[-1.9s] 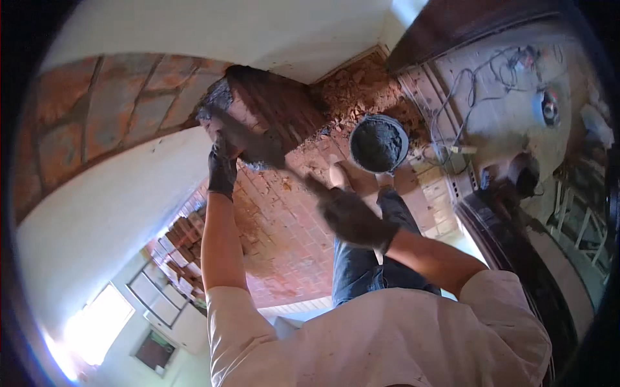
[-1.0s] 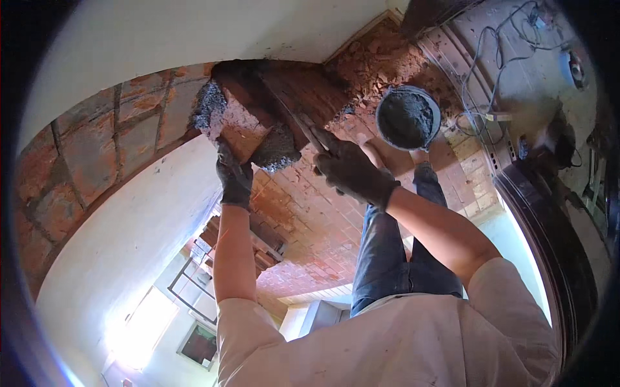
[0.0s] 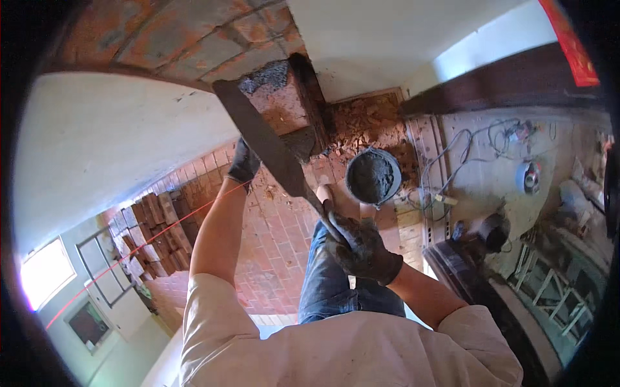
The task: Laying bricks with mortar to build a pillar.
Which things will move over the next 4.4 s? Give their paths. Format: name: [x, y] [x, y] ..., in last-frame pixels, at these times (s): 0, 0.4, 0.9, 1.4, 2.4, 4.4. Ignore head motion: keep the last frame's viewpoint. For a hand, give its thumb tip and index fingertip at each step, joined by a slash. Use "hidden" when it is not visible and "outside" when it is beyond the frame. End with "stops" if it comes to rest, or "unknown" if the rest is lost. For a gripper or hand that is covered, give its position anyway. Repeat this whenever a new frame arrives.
long steel brick trowel: [281, 164] [283, 146] [312, 191] [305, 192] [337, 271] [254, 164]
left hand: [252, 124]/[262, 119] [259, 126]/[261, 119] [264, 114]/[265, 107] [266, 103]/[261, 107] [265, 93]/[260, 101] [186, 242]/[187, 245]
right hand: [335, 242]/[331, 212] [321, 216]/[320, 186] [349, 269]/[344, 253] [323, 251]/[322, 239] [337, 232]/[351, 224] [249, 196]/[258, 182]

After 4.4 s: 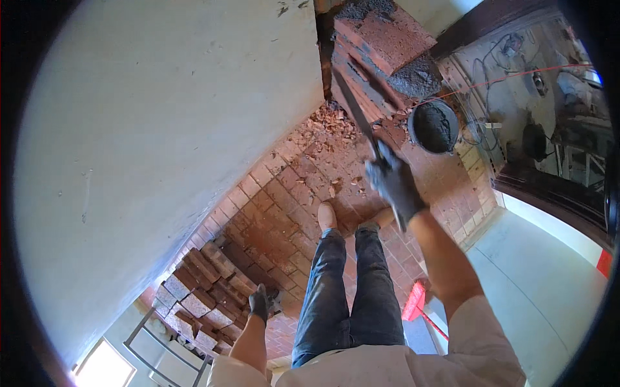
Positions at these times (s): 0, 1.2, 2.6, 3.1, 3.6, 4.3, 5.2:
long steel brick trowel: [362, 124] [368, 160] [470, 161] [495, 178] [513, 192] [441, 93] [433, 63]
wide red brick: [386, 37] [386, 37] [394, 35] [390, 37] [378, 39] [360, 41] [384, 36]
left hand: [265, 287]/[268, 289] [293, 216]/[295, 212] [359, 25]/[341, 45] [350, 25]/[335, 48] [337, 30]/[323, 49] [317, 40]/[305, 43] [337, 32]/[332, 50]
right hand: [371, 166]/[373, 145] [376, 213]/[381, 192] [466, 117]/[464, 107] [473, 114]/[471, 106] [475, 169]/[474, 156] [461, 131]/[456, 108] [452, 89]/[434, 77]

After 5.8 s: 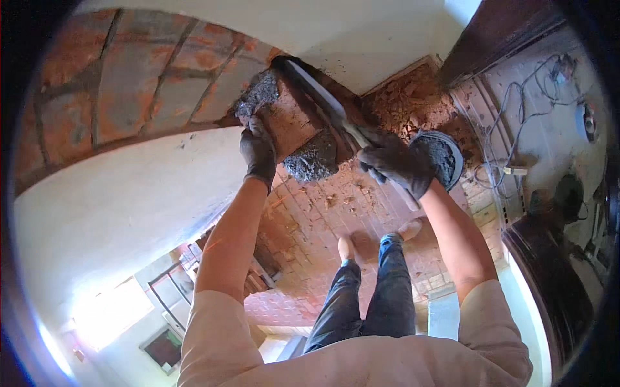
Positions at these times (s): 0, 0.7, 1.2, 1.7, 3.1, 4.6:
long steel brick trowel: [335, 112] [372, 220] [380, 225] [342, 164] [409, 239] [258, 284]
left hand: [252, 117]/[262, 128] [260, 107]/[265, 120] [289, 241]/[297, 247] [296, 306]/[301, 309] [300, 319]/[305, 318] [258, 294]/[259, 291]
right hand: [362, 154]/[351, 131] [354, 274]/[353, 255] [375, 255]/[375, 253] [356, 178]/[357, 183] [419, 255]/[422, 266] [260, 291]/[263, 290]

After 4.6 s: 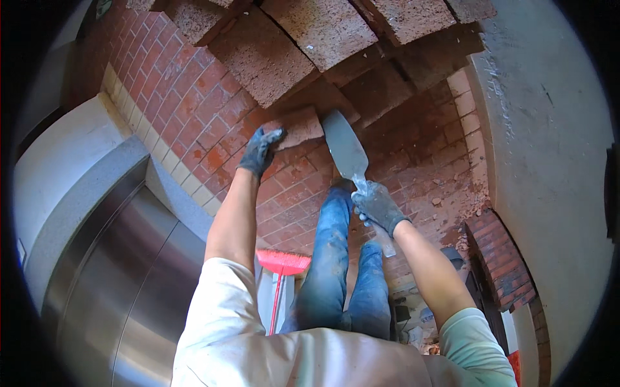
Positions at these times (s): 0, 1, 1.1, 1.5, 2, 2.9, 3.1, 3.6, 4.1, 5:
long steel brick trowel: [353, 164] [445, 367] [445, 371] [453, 364] [463, 352] outside [475, 356] [478, 380] [488, 352] [474, 385]
narrow chipped red brick: [293, 129] [424, 369] [428, 372] [446, 354] [477, 341] [491, 333] [491, 336] [505, 337] [507, 349] [495, 342]
left hand: [282, 130]/[280, 119] [430, 370]/[429, 353] [436, 369]/[430, 362] [459, 351]/[455, 352] [487, 337]/[483, 340] [498, 330]/[498, 331] [500, 332]/[500, 334] [512, 334]/[509, 336] [505, 352]/[511, 344] [499, 342]/[499, 341]
right hand: [354, 194]/[355, 196] [413, 381]/[425, 369] [416, 383]/[427, 373] [434, 370]/[441, 367] [443, 362]/[443, 361] [465, 373]/[468, 370] [464, 358]/[468, 354] [472, 376]/[473, 372] [467, 360]/[466, 356] [470, 372]/[473, 369]

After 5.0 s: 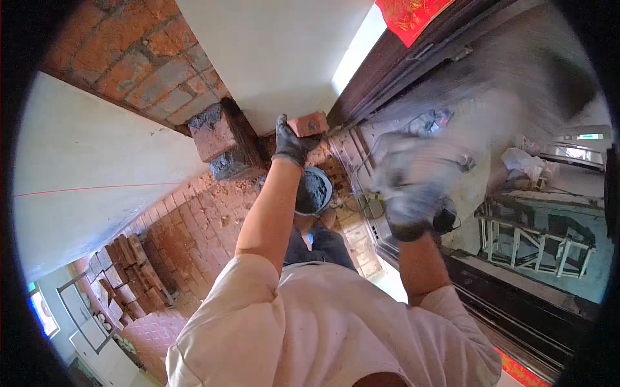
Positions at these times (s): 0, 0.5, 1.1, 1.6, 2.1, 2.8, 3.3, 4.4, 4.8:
long steel brick trowel: [489, 126] [512, 148] [542, 254] [393, 111] [558, 177] [341, 139] [364, 142] [383, 128] [337, 147]
narrow chipped red brick: [308, 125] [304, 121] [309, 120] [293, 98] [297, 116] [308, 110] [310, 110] [292, 70] [295, 122]
left hand: [303, 112]/[317, 106] [300, 112]/[310, 102] [297, 107]/[309, 102] [272, 87]/[297, 84] [295, 114]/[297, 108] [308, 117]/[305, 108] [306, 113]/[306, 105] [255, 63]/[285, 52] [290, 121]/[294, 110]
right hand: [385, 185]/[383, 170] [388, 194]/[378, 185] [372, 217]/[364, 215] [368, 185]/[357, 190] [399, 193]/[392, 195] [340, 213]/[343, 207] [345, 213]/[345, 201] [367, 209]/[360, 203] [358, 208]/[355, 210]

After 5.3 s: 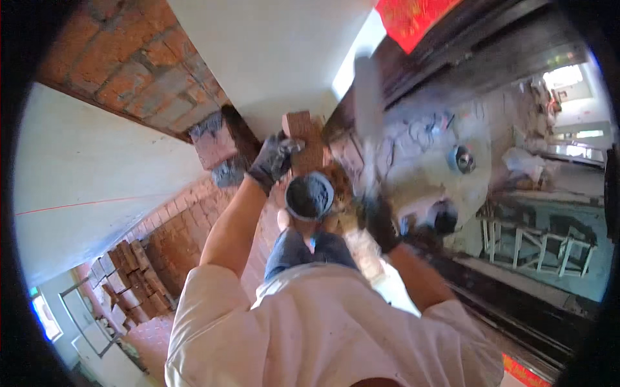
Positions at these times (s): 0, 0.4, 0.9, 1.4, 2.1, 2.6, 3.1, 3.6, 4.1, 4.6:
long steel brick trowel: [369, 131] [349, 160] [349, 151] [362, 178] [340, 202] [339, 208] [356, 224] [309, 196] [304, 211] [316, 216]
narrow chipped red brick: [303, 141] [312, 134] [318, 138] [263, 177] [234, 172] [232, 169] [279, 221] [295, 250] [288, 236] [293, 220]
left hand: [302, 146]/[304, 133] [310, 138]/[311, 128] [314, 138]/[318, 129] [278, 185]/[274, 177] [234, 178]/[235, 174] [233, 174]/[233, 175] [266, 221]/[277, 216] [284, 247]/[294, 245] [291, 237]/[289, 234] [291, 220]/[292, 217]
right hand: [359, 200]/[358, 199] [347, 217]/[346, 215] [362, 224]/[359, 217] [380, 223]/[377, 235] [361, 248]/[359, 254] [357, 256]/[354, 261] [358, 242]/[361, 244] [311, 203]/[307, 210] [304, 214]/[305, 217] [323, 220]/[324, 224]

